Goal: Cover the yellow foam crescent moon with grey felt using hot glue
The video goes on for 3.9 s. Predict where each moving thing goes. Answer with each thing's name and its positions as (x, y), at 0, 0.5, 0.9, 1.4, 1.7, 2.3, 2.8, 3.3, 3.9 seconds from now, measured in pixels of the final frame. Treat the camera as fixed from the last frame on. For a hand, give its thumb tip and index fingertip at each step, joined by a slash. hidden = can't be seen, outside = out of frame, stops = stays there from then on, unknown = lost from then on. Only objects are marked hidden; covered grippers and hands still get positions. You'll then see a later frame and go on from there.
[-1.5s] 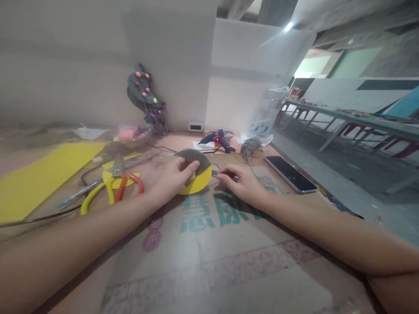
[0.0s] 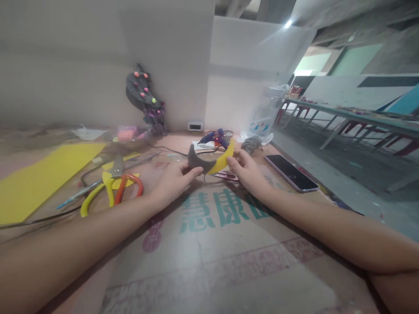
yellow foam crescent partly wrapped in grey yarn: (215, 167) (218, 166) (219, 164) (220, 164) (220, 165) (217, 167) (218, 166) (224, 166) (219, 160)
left hand: (203, 168)/(205, 168) (196, 163)/(196, 171) (195, 161)/(198, 166) (195, 167)/(193, 166) (195, 164)/(197, 162) (196, 166)/(197, 172) (198, 163)/(197, 174) (206, 173)/(200, 186) (206, 174)/(205, 182)
right hand: (227, 158)/(227, 157) (224, 163)/(225, 164) (224, 161)/(226, 163) (224, 163)/(224, 163) (223, 163)/(224, 164) (222, 164)/(223, 165) (223, 161)/(224, 164) (225, 157)/(232, 167) (225, 174)/(219, 174)

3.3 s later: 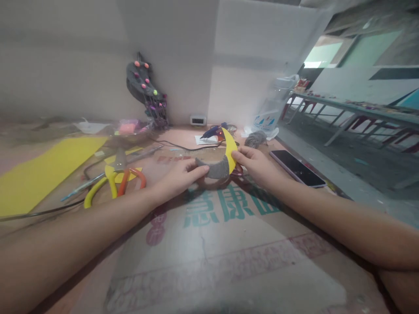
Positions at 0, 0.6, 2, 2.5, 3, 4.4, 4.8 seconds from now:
yellow foam crescent partly wrapped in grey yarn: (228, 160) (224, 154) (221, 157) (219, 154) (210, 154) stops
small metal thread snips: hidden hidden (236, 137) (231, 179) stops
left hand: (210, 168)/(204, 180) (209, 168)/(208, 176) (215, 177)/(203, 190) (214, 171)/(206, 187) (216, 171)/(213, 183) (219, 175)/(212, 186) (219, 176)/(214, 186)
right hand: (229, 151)/(236, 162) (228, 168)/(222, 169) (242, 132)/(232, 146) (230, 186)/(227, 177) (233, 179)/(231, 173) stops

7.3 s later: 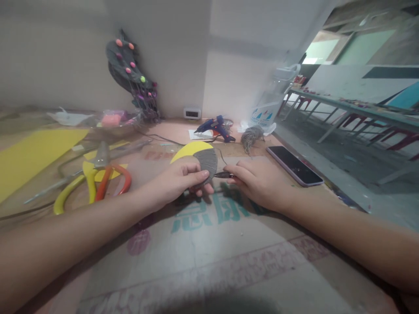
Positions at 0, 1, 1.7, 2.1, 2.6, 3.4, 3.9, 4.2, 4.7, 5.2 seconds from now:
yellow foam crescent partly wrapped in grey yarn: (204, 152) (209, 154) (215, 154) (208, 156) (200, 151) (196, 151) (196, 152) (196, 152) (198, 150) (199, 151)
left hand: (211, 172)/(206, 186) (216, 179)/(207, 189) (214, 178)/(209, 189) (215, 178)/(209, 187) (208, 173)/(199, 185) (207, 173)/(194, 185) (207, 174)/(197, 186) (208, 174)/(193, 187) (209, 171)/(199, 184) (209, 170)/(202, 182)
right hand: (230, 179)/(226, 172) (214, 179)/(218, 183) (213, 185)/(215, 186) (214, 189)/(213, 187) (229, 178)/(221, 169) (227, 175)/(222, 171) stops

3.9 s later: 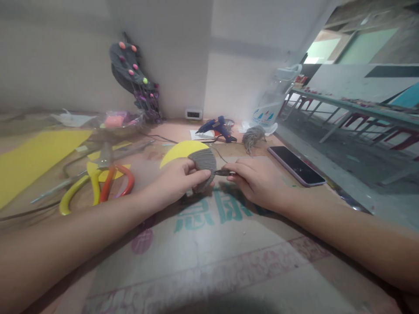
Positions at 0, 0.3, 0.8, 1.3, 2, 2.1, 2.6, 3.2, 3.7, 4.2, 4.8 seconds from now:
yellow foam crescent partly wrapped in grey yarn: (198, 152) (198, 152) (200, 150) (201, 151) (201, 151) (201, 151) (202, 152) (202, 151) (205, 156) (209, 156) (210, 156)
small metal thread snips: (225, 174) (225, 174) (225, 174) (226, 173) (226, 174) (227, 174) (226, 175) (227, 174) (233, 175) (234, 173) (234, 172)
left hand: (210, 173)/(199, 185) (210, 174)/(196, 187) (211, 171)/(202, 184) (212, 170)/(204, 182) (213, 171)/(209, 185) (213, 171)/(210, 186) (213, 172)/(210, 186) (213, 169)/(205, 183) (219, 180)/(209, 190) (219, 180)/(212, 188) (220, 179)/(213, 186)
right hand: (229, 174)/(224, 171) (229, 176)/(223, 172) (230, 178)/(224, 172) (230, 177)/(224, 173) (230, 176)/(225, 173) (230, 175)/(225, 173) (230, 175)/(226, 173) (232, 179)/(226, 174) (218, 184)/(220, 188) (217, 180)/(226, 186) (218, 181)/(225, 185)

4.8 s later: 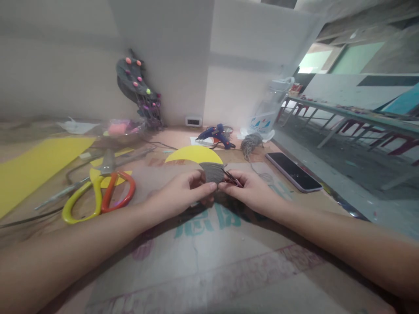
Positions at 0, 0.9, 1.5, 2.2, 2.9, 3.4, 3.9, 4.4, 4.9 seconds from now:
yellow foam crescent partly wrapped in grey yarn: (209, 163) (210, 163) (203, 158) (202, 158) (200, 158) (200, 158) (199, 159) (214, 160) (214, 161)
left hand: (218, 185)/(212, 192) (214, 181)/(207, 193) (212, 175)/(199, 189) (211, 178)/(207, 184) (210, 177)/(204, 186) (211, 179)/(205, 187) (212, 180)/(206, 187) (213, 181)/(211, 187) (215, 182)/(207, 191)
right hand: (216, 187)/(224, 191) (217, 191)/(219, 194) (229, 183)/(225, 180) (228, 181)/(227, 180) (227, 181)/(227, 180) (228, 181)/(227, 180) (228, 181)/(226, 179) (222, 181)/(224, 183) (217, 188)/(219, 190)

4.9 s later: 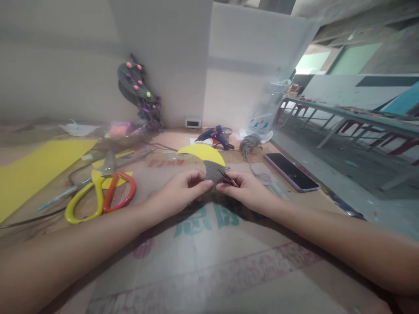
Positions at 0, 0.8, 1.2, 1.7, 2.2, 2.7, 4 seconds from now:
yellow foam crescent partly wrapped in grey yarn: (213, 162) (209, 165) (206, 165) (197, 162) stops
left hand: (214, 182)/(206, 192) (214, 183)/(202, 195) (213, 186)/(208, 192) (208, 180)/(196, 193) (208, 178)/(196, 192) (209, 178)/(196, 194) (211, 181)/(197, 197)
right hand: (216, 188)/(218, 190) (216, 192)/(216, 191) (214, 190)/(218, 192) (227, 185)/(220, 175) (226, 182)/(221, 176) (226, 182)/(222, 175) (225, 185)/(221, 178)

